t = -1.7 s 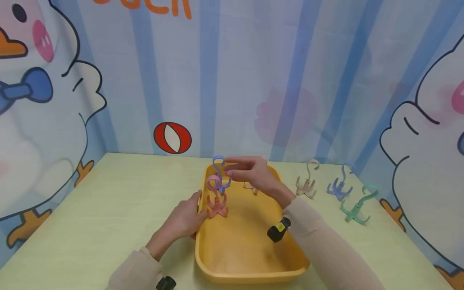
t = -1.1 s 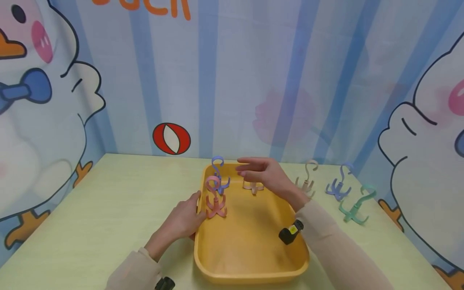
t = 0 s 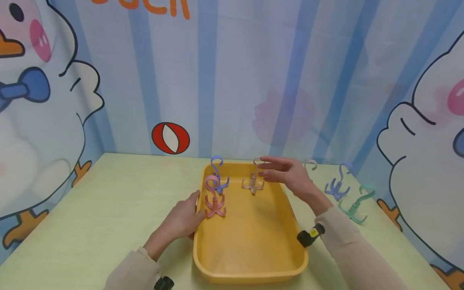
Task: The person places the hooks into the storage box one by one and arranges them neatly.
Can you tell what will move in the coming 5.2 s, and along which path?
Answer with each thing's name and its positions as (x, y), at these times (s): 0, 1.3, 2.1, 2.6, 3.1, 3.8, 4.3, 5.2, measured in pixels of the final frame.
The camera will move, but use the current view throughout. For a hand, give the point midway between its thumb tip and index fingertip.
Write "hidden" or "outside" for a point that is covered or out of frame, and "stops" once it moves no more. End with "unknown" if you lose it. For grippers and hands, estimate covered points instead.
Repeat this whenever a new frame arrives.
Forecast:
right hand: (259, 165) (292, 169) (307, 173) (319, 175) (333, 178) (352, 183) (360, 183) (373, 182)

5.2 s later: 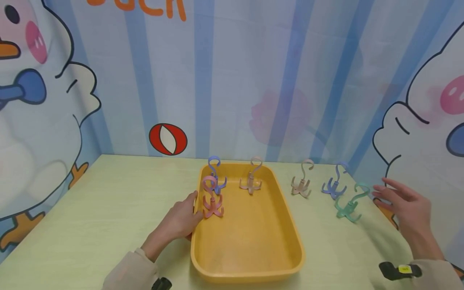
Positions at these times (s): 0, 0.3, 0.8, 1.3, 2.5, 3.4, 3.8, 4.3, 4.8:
green plastic claw hook: (349, 208) (349, 208) (349, 208) (350, 207) (341, 202) (335, 198) (333, 197) (330, 194) (328, 193)
right hand: (368, 180) (365, 181) (353, 183) (347, 182) (341, 174) (334, 169) (331, 167) (328, 164) (326, 162)

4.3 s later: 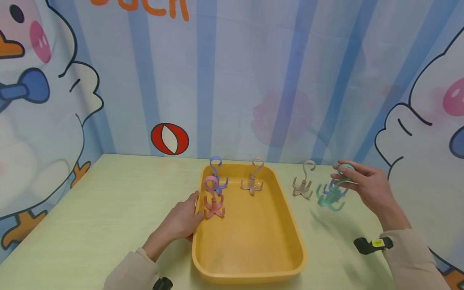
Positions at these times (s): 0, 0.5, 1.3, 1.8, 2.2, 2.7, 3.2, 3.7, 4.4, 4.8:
green plastic claw hook: (332, 195) (330, 194) (322, 191) (315, 191) (309, 190) (297, 190) (285, 190) (277, 192) (265, 195) (262, 197)
right hand: (330, 165) (328, 163) (319, 160) (312, 160) (305, 159) (293, 159) (282, 158) (273, 159) (262, 163) (258, 165)

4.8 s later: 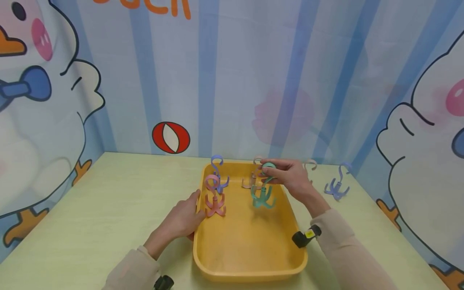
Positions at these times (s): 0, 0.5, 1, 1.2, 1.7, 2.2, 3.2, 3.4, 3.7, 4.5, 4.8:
right hand: (260, 164) (255, 167) (253, 170) (253, 170) (252, 174) (253, 172) (266, 158) (269, 158) (274, 158) (296, 160) (301, 162)

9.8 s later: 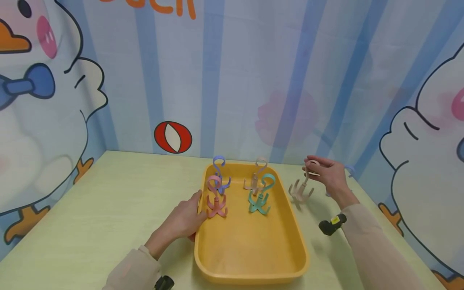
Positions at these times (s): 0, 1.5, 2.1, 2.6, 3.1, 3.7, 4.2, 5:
beige plastic claw hook: (302, 188) (300, 182) (300, 179) (297, 178) (294, 180) (292, 181) (290, 182) (284, 185)
right hand: (301, 159) (299, 152) (299, 150) (296, 147) (294, 147) (292, 147) (290, 148) (282, 150)

